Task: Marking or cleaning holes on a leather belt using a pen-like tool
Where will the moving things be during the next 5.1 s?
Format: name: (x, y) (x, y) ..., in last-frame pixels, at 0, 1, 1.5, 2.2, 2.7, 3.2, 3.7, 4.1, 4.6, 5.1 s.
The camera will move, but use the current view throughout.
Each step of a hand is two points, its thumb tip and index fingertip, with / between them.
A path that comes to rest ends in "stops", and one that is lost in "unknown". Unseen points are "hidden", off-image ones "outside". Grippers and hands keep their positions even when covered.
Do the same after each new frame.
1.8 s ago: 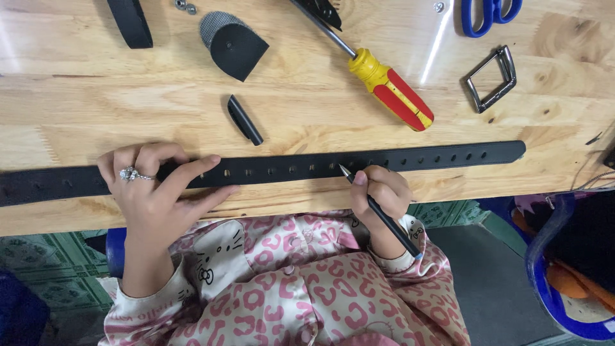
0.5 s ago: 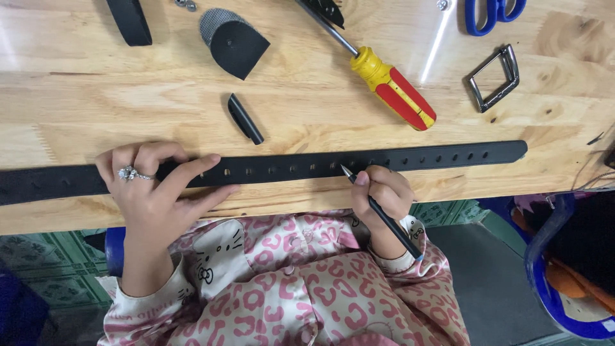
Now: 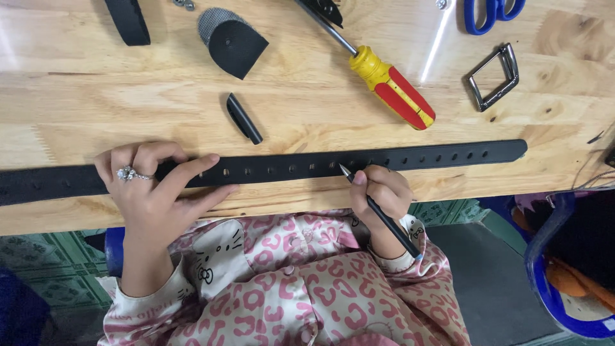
black pen with silver tip: (381, 211) (385, 211) (385, 212) (387, 213) (388, 216) (382, 214) (391, 213) (394, 211) (389, 214) (384, 211)
right hand: (360, 172)/(376, 197) (369, 170)/(382, 198) (369, 171)/(383, 198) (370, 172)/(383, 198) (373, 179)/(387, 204) (365, 174)/(378, 199) (374, 173)/(386, 199) (376, 172)/(386, 198) (374, 177)/(387, 200) (366, 174)/(382, 197)

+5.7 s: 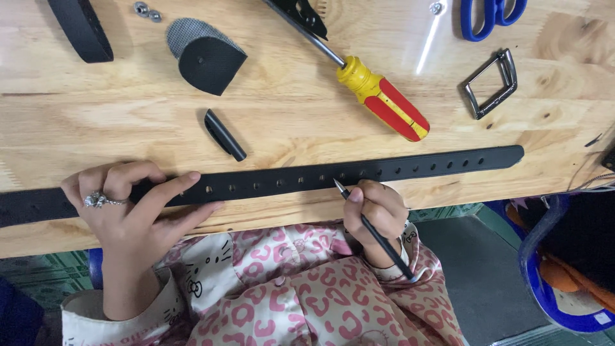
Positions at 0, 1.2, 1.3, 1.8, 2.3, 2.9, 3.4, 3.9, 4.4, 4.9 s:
black pen with silver tip: (374, 231) (376, 232) (376, 233) (376, 232) (376, 233) (408, 224) (370, 234) (368, 233) (366, 233) (425, 218)
right hand: (358, 191)/(371, 215) (358, 190)/(371, 214) (358, 190)/(372, 216) (360, 189)/(374, 215) (358, 188)/(372, 215) (385, 200)/(390, 211) (351, 191)/(369, 217) (349, 190)/(366, 215) (349, 191)/(365, 216) (418, 195)/(419, 199)

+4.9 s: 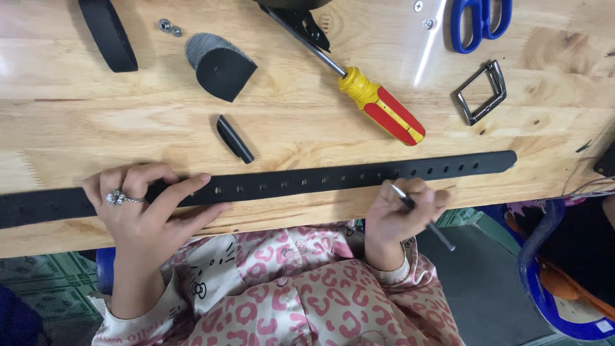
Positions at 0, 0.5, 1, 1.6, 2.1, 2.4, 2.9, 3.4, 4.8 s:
black pen with silver tip: (423, 217) (443, 200) (408, 228) (386, 227) (378, 230) (384, 226) stops
right hand: (416, 195)/(417, 199) (483, 188)/(452, 203) (378, 193)/(385, 216) (360, 183)/(373, 208) (354, 185)/(373, 214) (360, 183)/(373, 210) (357, 181)/(368, 208) stops

